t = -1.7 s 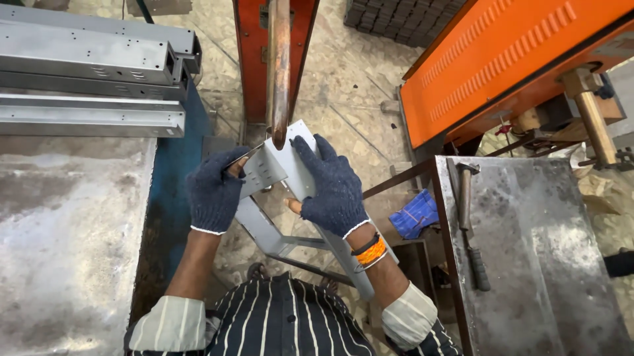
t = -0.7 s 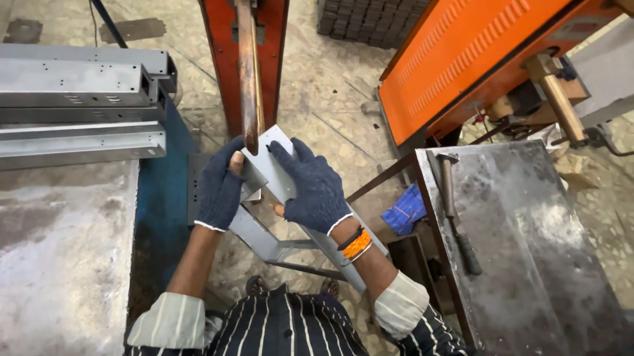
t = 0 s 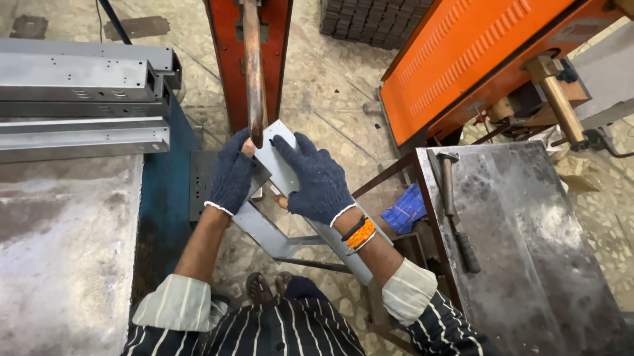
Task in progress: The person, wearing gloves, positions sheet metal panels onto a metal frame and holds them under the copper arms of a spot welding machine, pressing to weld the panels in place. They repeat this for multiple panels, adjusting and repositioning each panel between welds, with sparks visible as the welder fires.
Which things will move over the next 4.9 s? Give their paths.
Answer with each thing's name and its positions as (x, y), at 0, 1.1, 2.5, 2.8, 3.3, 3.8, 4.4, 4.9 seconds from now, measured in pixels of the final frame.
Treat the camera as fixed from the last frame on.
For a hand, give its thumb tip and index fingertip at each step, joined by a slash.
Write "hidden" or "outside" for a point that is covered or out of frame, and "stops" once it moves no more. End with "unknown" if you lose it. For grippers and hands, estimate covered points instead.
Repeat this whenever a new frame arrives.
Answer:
grey sheet metal frame assembly: (297, 210) (306, 210) (312, 207) (313, 211) (312, 210) (311, 210) (313, 209) (307, 213)
left hand: (252, 141)/(258, 134) (254, 145)/(258, 134) (252, 150)/(250, 136) (251, 151)/(253, 138) (254, 149)/(255, 138) (260, 167)/(251, 141) (269, 163)/(253, 139) (274, 165)/(254, 138)

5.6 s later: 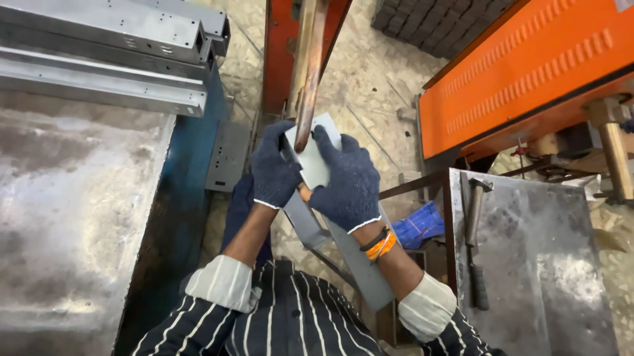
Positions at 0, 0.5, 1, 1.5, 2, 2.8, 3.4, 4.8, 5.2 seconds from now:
grey sheet metal frame assembly: (332, 213) (337, 210) (330, 208) (338, 207) (354, 193) (360, 204) (339, 213) (332, 231) (311, 230)
small perforated metal plate: (289, 150) (288, 154) (285, 145) (289, 155) (296, 159) (300, 172) (298, 159) (295, 165) (296, 167)
left hand: (302, 151)/(291, 125) (306, 155)/(290, 126) (305, 143)/(288, 117) (310, 162)/(287, 127) (316, 159)/(286, 134) (316, 173)/(286, 147) (313, 160)/(294, 131) (306, 174)/(295, 137) (308, 177)/(302, 137)
right hand: (304, 186)/(318, 127) (305, 185)/(318, 127) (300, 180)/(317, 118) (310, 190)/(313, 128) (324, 189)/(315, 133) (327, 200)/(319, 142) (314, 192)/(322, 134) (305, 206)/(326, 145) (300, 208)/(345, 146)

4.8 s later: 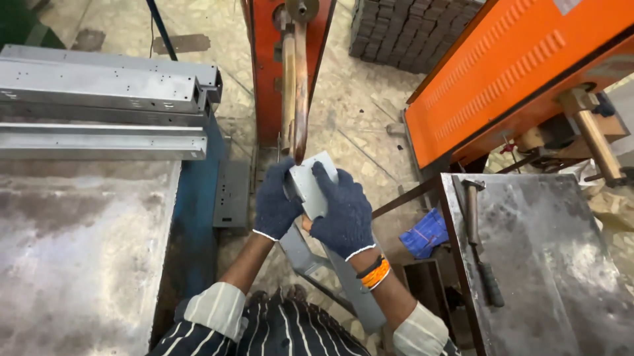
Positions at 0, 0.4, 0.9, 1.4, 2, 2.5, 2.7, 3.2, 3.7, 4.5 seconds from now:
grey sheet metal frame assembly: (332, 242) (312, 243) (340, 278) (359, 283) (374, 253) (316, 258) (288, 256) (330, 245) (327, 251) (273, 312)
small perforated metal plate: (292, 186) (293, 187) (302, 225) (291, 209) (290, 185) (316, 204) (344, 207) (256, 227) (220, 171) (292, 208)
left hand: (303, 194)/(290, 161) (305, 195)/(296, 160) (305, 229)/(306, 195) (287, 222)/(283, 210) (292, 200)/(290, 205) (317, 220)/(314, 219) (336, 226)/(334, 221) (237, 215)/(239, 209) (212, 190)/(215, 186) (290, 224)/(293, 231)
right hand: (304, 220)/(317, 164) (299, 223)/(333, 162) (321, 256)/(348, 199) (326, 256)/(348, 195) (450, 286)/(487, 203) (404, 257)/(424, 217) (341, 258)/(339, 244) (352, 265)/(364, 252) (378, 264)/(391, 251) (344, 275)/(343, 256)

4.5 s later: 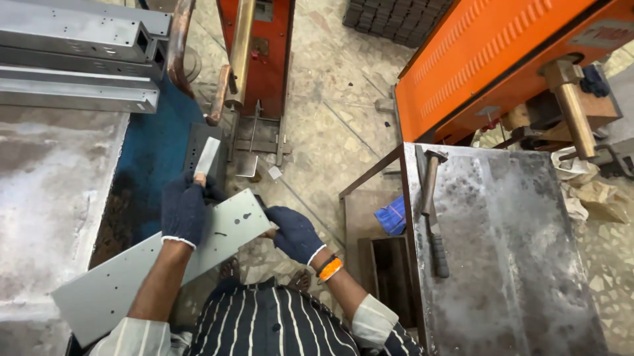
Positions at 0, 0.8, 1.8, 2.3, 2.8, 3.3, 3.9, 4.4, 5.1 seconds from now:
grey sheet metal frame assembly: (173, 262) (157, 195) (167, 157) (153, 158) (139, 168) (139, 161) (156, 167) stops
small perforated metal plate: (207, 159) (139, 103) (138, 61) (128, 63) (130, 102) (212, 145) (227, 99) (224, 99) (210, 107)
left hand: (201, 175)/(210, 184) (134, 116)/(150, 126) (136, 77)/(151, 83) (122, 79)/(143, 85) (123, 104)/(147, 99) (172, 150)/(173, 109) (169, 118)/(154, 92) (173, 112)/(155, 87) (175, 108)/(155, 83)
right hand: (262, 234)/(264, 215) (187, 180)/(218, 128) (198, 144)/(224, 93) (189, 147)/(213, 89) (174, 155)/(186, 142) (207, 141)/(212, 139) (239, 107)/(237, 95) (234, 100)/(230, 89) (214, 81)/(207, 82)

